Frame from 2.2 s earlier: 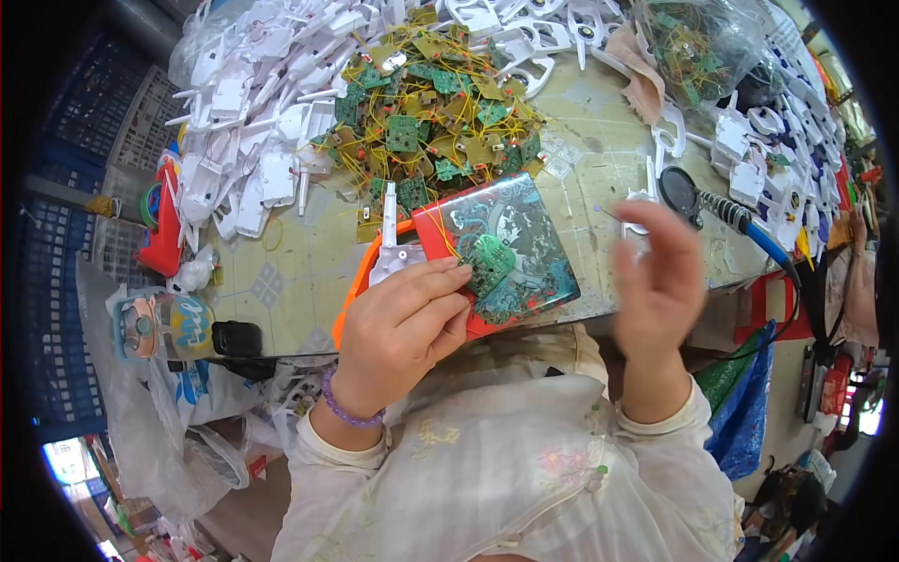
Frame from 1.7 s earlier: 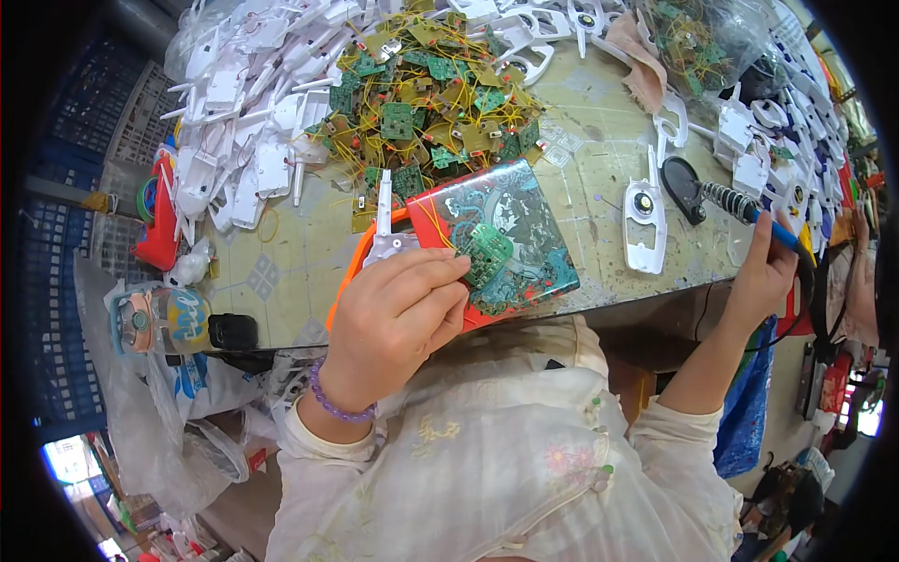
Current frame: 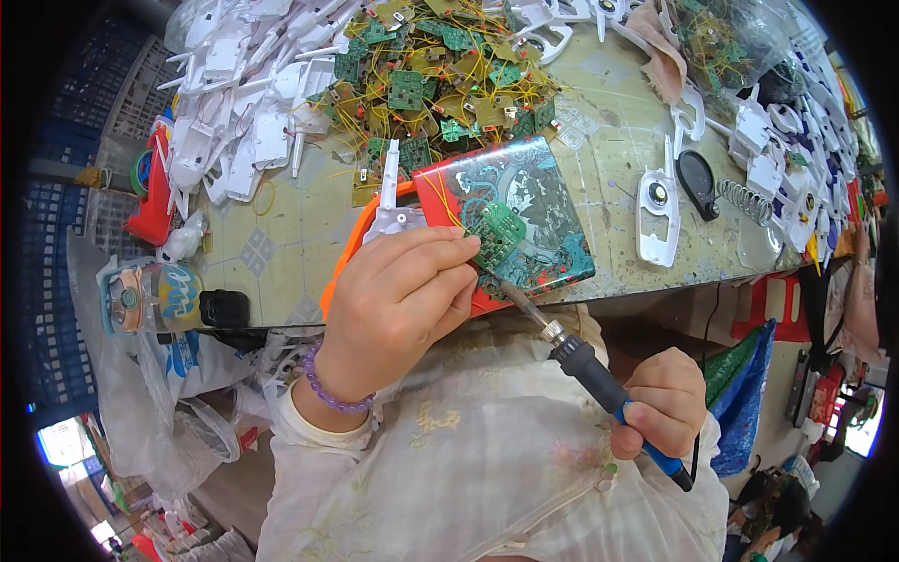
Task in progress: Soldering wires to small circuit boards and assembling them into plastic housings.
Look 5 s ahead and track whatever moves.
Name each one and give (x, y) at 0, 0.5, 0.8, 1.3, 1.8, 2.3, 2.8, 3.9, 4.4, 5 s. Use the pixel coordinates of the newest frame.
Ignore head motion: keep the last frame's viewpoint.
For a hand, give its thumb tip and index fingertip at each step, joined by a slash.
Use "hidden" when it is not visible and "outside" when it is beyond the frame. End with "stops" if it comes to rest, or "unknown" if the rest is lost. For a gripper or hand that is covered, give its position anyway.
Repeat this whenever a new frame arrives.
blue and black soldering iron: (596, 377) (593, 379) (599, 383) (623, 372) (657, 347) (647, 345) (644, 346) (591, 376) (587, 379) (583, 386)
small green circuit board with yellow wires: (497, 235) (497, 235) (497, 236) (493, 237) (488, 235) (489, 244) (493, 245) (463, 261) stops
left hand: (457, 278)/(464, 271) (459, 278)/(466, 271) (459, 278)/(466, 271) (457, 282)/(464, 274) (420, 307)/(443, 288) (457, 289)/(461, 277) (489, 283)/(486, 271) (447, 301)/(447, 293) stops
right hand: (601, 438)/(629, 411) (597, 437)/(625, 414) (599, 446)/(631, 418) (631, 443)/(660, 407) (684, 421)/(694, 383) (666, 406)/(683, 374) (658, 405)/(680, 374) (608, 443)/(638, 407) (617, 445)/(633, 410) (598, 446)/(625, 421)

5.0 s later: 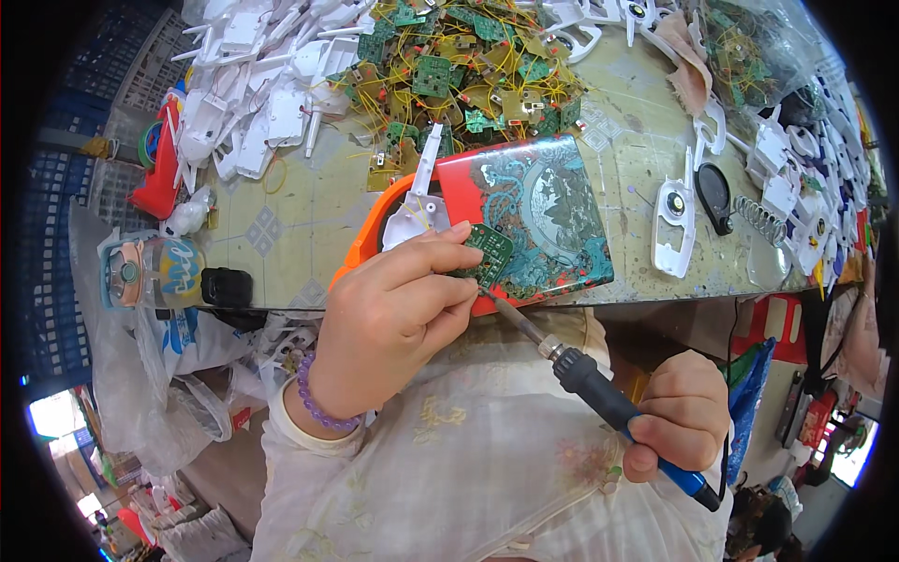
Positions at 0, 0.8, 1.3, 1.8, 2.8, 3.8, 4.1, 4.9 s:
blue and black soldering iron: (598, 392) (596, 394) (729, 342) (810, 312) (792, 255) (792, 255) (792, 255) (784, 241)
small green circuit board with yellow wires: (486, 256) (488, 257) (497, 251) (479, 250) (410, 268) (410, 205) hidden hidden
white plastic housing back with antenna: (416, 222) (416, 222) (416, 222) (416, 222) (423, 267) (422, 188) stops
white plastic housing front with speaker: (674, 216) (674, 216) (674, 216) (674, 216) (674, 216) (686, 211) (530, 221) (530, 237)
left hand: (465, 300)/(464, 289) (465, 299)/(463, 288) (476, 299)/(474, 255) (498, 287)/(473, 217) (395, 304)/(403, 231) (461, 248)/(464, 240) (464, 258)/(468, 247) (481, 253)/(485, 250)
right hand: (605, 452)/(633, 429) (623, 460)/(637, 427) (747, 415)/(752, 383) (824, 335)/(816, 336) (479, 256)/(448, 219) (656, 246)/(669, 234) (528, 299)/(524, 267) (802, 246)/(797, 246)

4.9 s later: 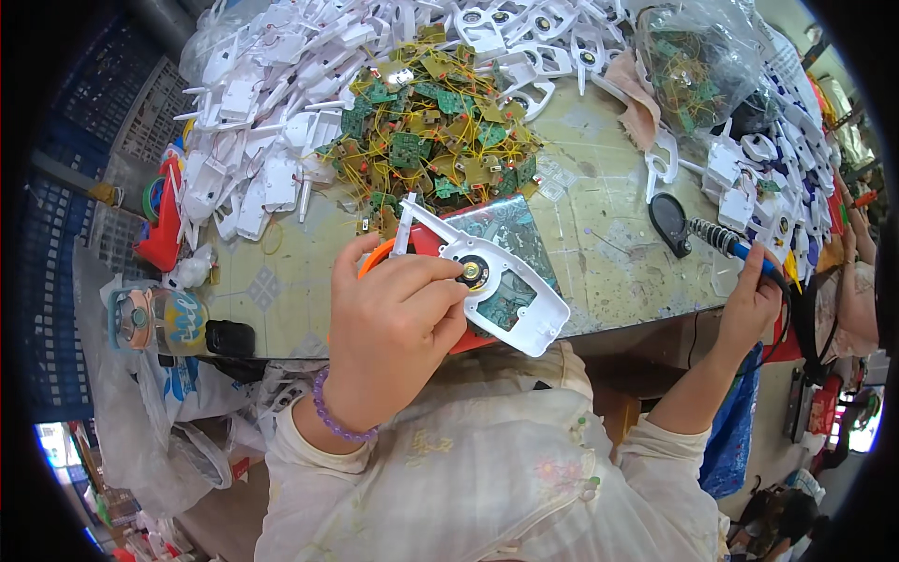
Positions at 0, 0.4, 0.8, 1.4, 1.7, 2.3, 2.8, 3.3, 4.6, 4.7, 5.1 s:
blue and black soldering iron: (742, 249) (770, 346) (607, 344) (604, 341) (604, 341) (635, 338) (649, 323) (631, 332) (595, 353) (597, 353) (657, 345)
left hand: (452, 300)/(454, 298) (457, 300)/(459, 296) (459, 298)/(461, 297) (462, 305)/(464, 300) (460, 306)/(464, 297) (460, 308)/(465, 301) (466, 303)/(470, 298) (470, 304)/(461, 304) (469, 303)/(463, 306) (468, 304)/(464, 304) (476, 302)/(470, 301)
right hand: (761, 249)/(758, 250) (812, 402)/(813, 384) (694, 441)/(685, 377) (694, 429)/(683, 368) (696, 434)/(684, 372) (737, 419)/(721, 359) (747, 382)/(722, 341) (725, 393)/(710, 346) (660, 455)/(660, 391) (658, 455)/(660, 392) (710, 434)/(714, 378)

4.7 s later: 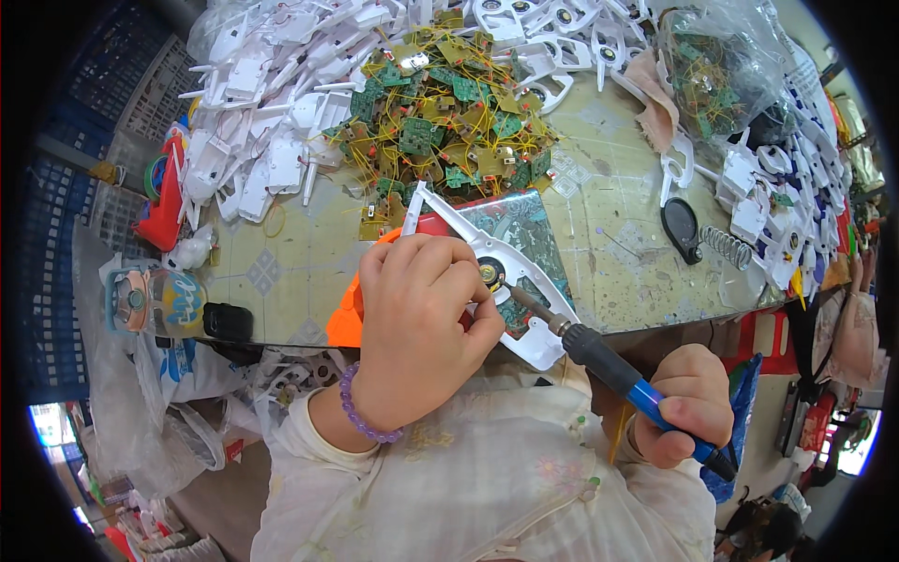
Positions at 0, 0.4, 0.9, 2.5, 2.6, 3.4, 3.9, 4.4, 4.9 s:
blue and black soldering iron: (608, 365) (665, 357) (780, 307) (747, 268) stops
white plastic housing back with antenna: (407, 229) (407, 229) (410, 323) (394, 299) (380, 318) hidden hidden hidden hidden
white plastic housing front with speaker: (503, 285) (503, 285) (503, 285) (388, 297) (370, 317) hidden hidden hidden hidden
white plastic housing back with antenna: hidden hidden hidden hidden hidden hidden (257, 202) (249, 228) (404, 282)
left hand: (475, 301)/(471, 301) (483, 299)/(477, 299) (398, 270)/(388, 249) (376, 251)/(400, 232) (363, 263)/(383, 232) (290, 396)/(287, 398) (264, 215)/(261, 196) (249, 232)/(245, 223) (429, 299)/(416, 287)
right hand: (659, 469)/(665, 405) (710, 448)/(717, 392) (811, 333)/(801, 326) (404, 379)/(374, 357) (393, 403)/(376, 394) (454, 432)/(439, 434) (480, 415)/(467, 414) (536, 340)/(533, 333) (495, 132)/(485, 117)

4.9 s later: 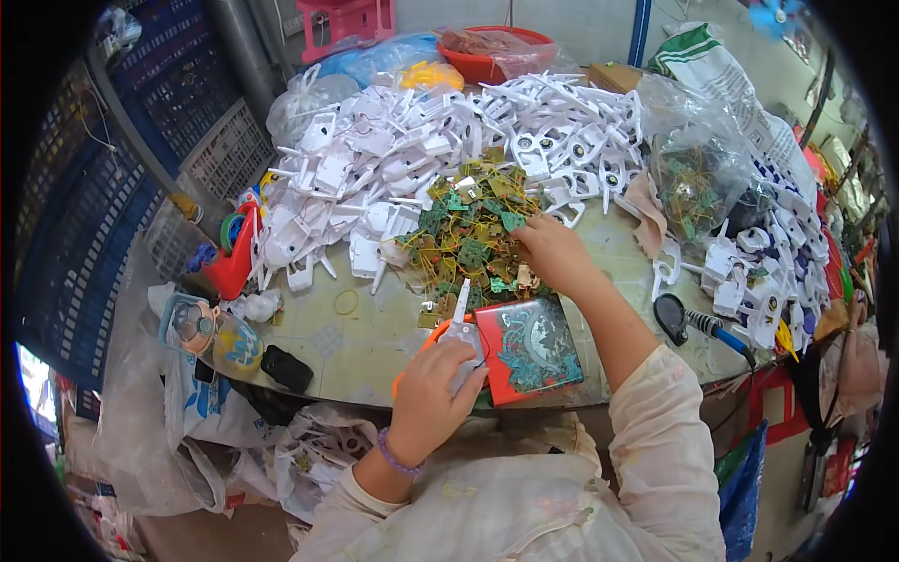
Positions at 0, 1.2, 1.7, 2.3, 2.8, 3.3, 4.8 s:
white plastic housing back with antenna: (461, 351) (455, 366) (455, 366) (455, 366) (455, 366) (464, 363) (470, 335)
small green circuit board with yellow wires: (517, 229) (508, 265) (509, 296) (506, 310) (529, 320) (523, 339) (524, 338)
left hand: (475, 368)/(467, 358) (488, 268)/(485, 247) (488, 295)/(486, 279) (512, 333)/(504, 283) (495, 347)/(501, 330) (474, 349)/(451, 352) (493, 369)/(496, 357)
right hand: (524, 250)/(518, 238) (526, 262)/(525, 250) (524, 292)/(522, 283) (529, 307)/(531, 275) (550, 311)/(545, 291) (548, 330)/(562, 303) (536, 371)/(542, 355)

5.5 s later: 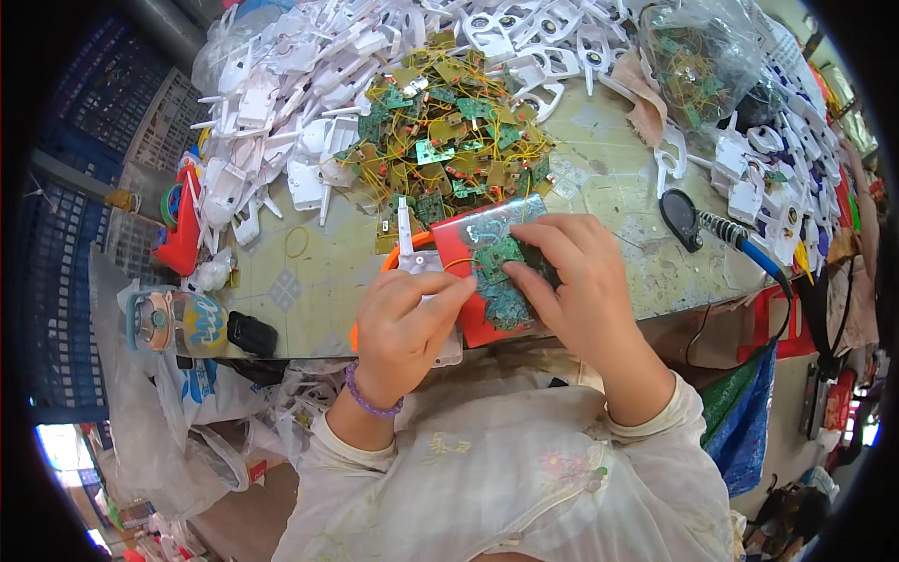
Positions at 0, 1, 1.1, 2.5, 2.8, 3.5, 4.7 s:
blue and black soldering iron: (750, 249) (750, 249) (750, 249) (655, 354) (624, 335) (620, 335) (608, 347)
left hand: (454, 304)/(466, 287) (478, 308)/(484, 296) stops
right hand: (517, 263)/(518, 233) (510, 273)/(501, 245) (517, 272)/(515, 246) (707, 374)/(707, 368) (669, 353)/(678, 340) (667, 352)/(675, 340) (643, 393)/(653, 367)

